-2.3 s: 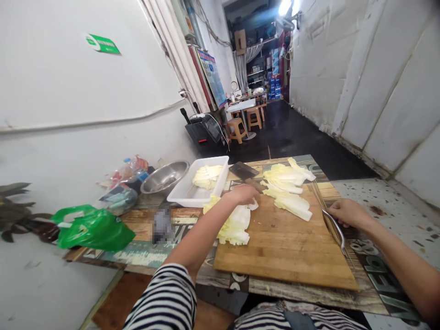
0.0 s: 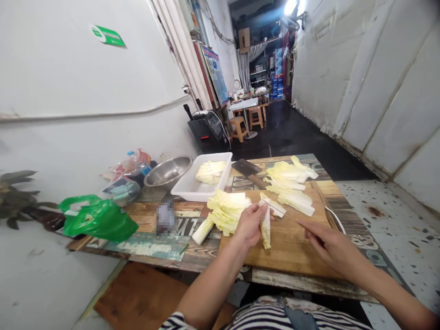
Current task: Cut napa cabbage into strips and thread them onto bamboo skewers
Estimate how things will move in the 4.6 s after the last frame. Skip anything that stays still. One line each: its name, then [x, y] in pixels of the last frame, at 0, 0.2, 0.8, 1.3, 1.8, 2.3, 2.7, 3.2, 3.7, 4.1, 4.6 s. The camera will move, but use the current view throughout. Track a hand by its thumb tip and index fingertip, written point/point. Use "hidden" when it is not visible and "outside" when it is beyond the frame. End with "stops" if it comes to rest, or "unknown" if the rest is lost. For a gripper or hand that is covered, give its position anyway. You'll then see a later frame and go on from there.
bamboo skewer: [297, 222] [295, 220] [302, 215] [303, 219] [302, 219] [304, 221] [307, 223] [305, 222] [307, 224] [313, 219] [307, 213]
broad napa cabbage leaf piece: [265, 225] [269, 227] [271, 222] [271, 221] [271, 221] [271, 222] [274, 222] [277, 225] [278, 227] [302, 222] [295, 215]
left hand: [271, 202]/[267, 207] [275, 204]/[273, 210] [277, 205]/[274, 210] [276, 205]/[274, 210] [277, 204]/[275, 209] [280, 206]/[277, 210] [283, 207]/[277, 214] [289, 213]/[282, 220] [291, 216]/[285, 221] [264, 208]/[263, 205] [245, 189]/[248, 191]
right hand: [307, 232]/[292, 222] [299, 229]/[289, 223] [320, 228]/[303, 217] [321, 232]/[303, 220] [321, 234]/[302, 221] [323, 234]/[306, 223] [320, 232]/[305, 225] [315, 229]/[300, 225] [315, 230]/[302, 226] [321, 229]/[311, 220] [314, 220]/[305, 215]

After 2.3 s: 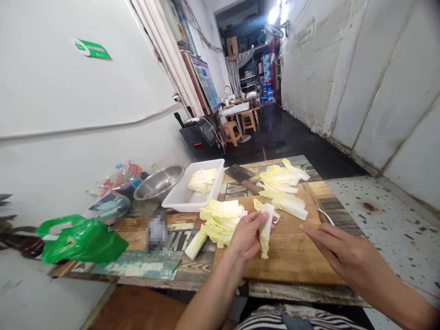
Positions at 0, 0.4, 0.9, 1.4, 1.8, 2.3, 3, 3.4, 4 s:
bamboo skewer: [298, 226] [301, 228] [299, 228] [301, 230] [308, 223] [300, 217] [299, 211] [306, 223] [308, 224]
broad napa cabbage leaf piece: [265, 230] [268, 230] [272, 233] [273, 234] [297, 227] [290, 220] [289, 220] [297, 233] [299, 234]
pale napa cabbage leaf piece: hidden hidden hidden hidden hidden hidden [246, 200] [259, 220] [260, 218]
left hand: [272, 213]/[271, 217] [275, 215]/[271, 221] [282, 220]/[277, 227] [284, 223]/[279, 228] [258, 215]/[257, 212] [238, 197]/[242, 198] [248, 177]/[251, 184] [264, 205]/[262, 206] [269, 208]/[268, 209]
right hand: [318, 239]/[300, 228] [315, 237]/[299, 231] [309, 235]/[294, 232] [309, 236]/[296, 232] [316, 234]/[306, 225] [308, 224]/[299, 220] [308, 219]/[300, 216] [315, 228]/[304, 226] [317, 230]/[305, 230]

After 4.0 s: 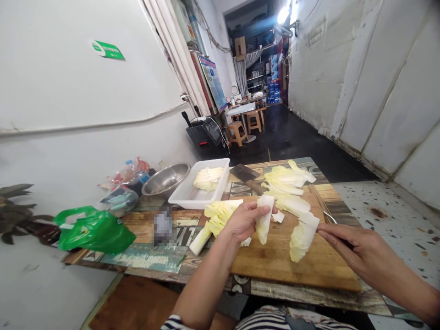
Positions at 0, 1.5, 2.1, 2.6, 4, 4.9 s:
bamboo skewer: [313, 226] [311, 228] [331, 222] [316, 230] stops
broad napa cabbage leaf piece: [303, 237] [299, 246] [320, 232] [306, 246] [316, 245] [314, 247]
pale napa cabbage leaf piece: [264, 218] [275, 229] [307, 221] [295, 230] [302, 230] [300, 233]
narrow napa cabbage strip: hidden hidden [258, 224] [264, 218] [267, 223] [269, 224]
left hand: [274, 209]/[272, 210] [288, 224]/[285, 224] [255, 225]/[259, 222] [270, 204]/[273, 210] [270, 205]/[272, 212] [274, 208]/[277, 214]
right hand: [323, 233]/[310, 232] [309, 232]/[300, 239] [338, 224]/[332, 230] [321, 237]/[312, 238] [335, 240]/[324, 236] [331, 243]/[318, 237]

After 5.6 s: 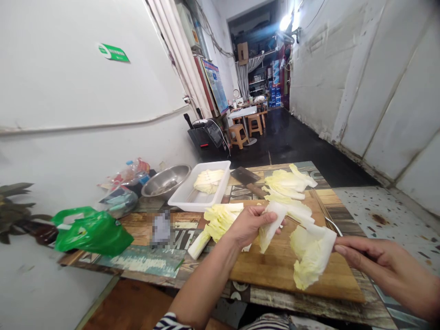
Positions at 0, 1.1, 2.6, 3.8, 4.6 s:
bamboo skewer: [321, 235] [322, 236] [306, 285] hidden [315, 263]
broad napa cabbage leaf piece: [316, 258] [312, 258] [290, 253] [271, 233] [297, 252]
pale napa cabbage leaf piece: [301, 241] [296, 242] [277, 247] [259, 228] [283, 243]
narrow napa cabbage strip: [271, 225] [276, 228] [265, 242] [239, 266] [263, 249]
left hand: [280, 215]/[282, 220] [286, 219]/[285, 227] [285, 294]/[289, 284] [235, 234]/[234, 239] [252, 243]/[260, 234]
right hand: [334, 253]/[319, 247] [326, 251]/[312, 246] [347, 309]/[323, 290] [306, 261]/[296, 263] [325, 261]/[323, 266]

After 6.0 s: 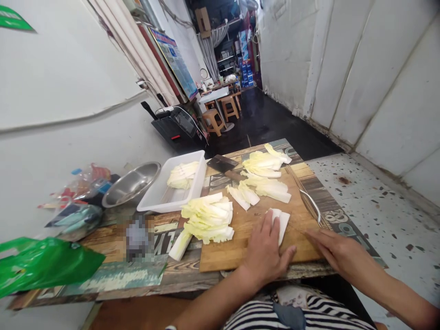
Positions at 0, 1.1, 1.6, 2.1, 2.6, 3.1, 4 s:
bamboo skewer: [302, 232] [297, 231] [294, 228] [290, 228] [292, 224] [300, 225] [305, 222]
broad napa cabbage leaf piece: [282, 225] [291, 225] [280, 235] [280, 237] [279, 232] [288, 239] [295, 238]
pale napa cabbage leaf piece: [272, 215] [263, 214] [273, 208] [275, 214] [266, 223] [272, 228] [278, 232]
left hand: [292, 245]/[280, 219] [285, 225]/[281, 228] [270, 216]/[272, 217] [270, 223]/[271, 224] [256, 208]/[256, 210] [235, 201]/[245, 195] [244, 203]/[252, 183]
right hand: [316, 241]/[300, 235] [302, 237]/[289, 232] [304, 240]/[288, 233] [297, 236]/[285, 232] [300, 234]/[289, 227] [311, 238]/[301, 232] [313, 234]/[304, 229]

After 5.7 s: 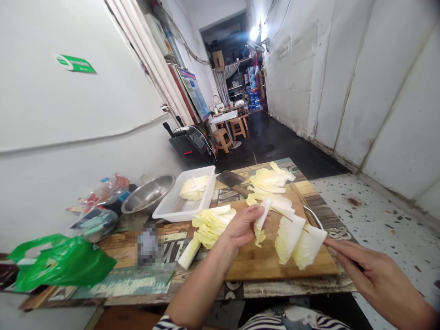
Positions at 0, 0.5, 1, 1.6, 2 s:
bamboo skewer: [313, 234] [316, 237] [320, 237] stops
broad napa cabbage leaf piece: [309, 247] [312, 249] [316, 250] stops
right hand: [334, 254]/[317, 241] [337, 256]/[320, 243] [343, 261]/[327, 246] stops

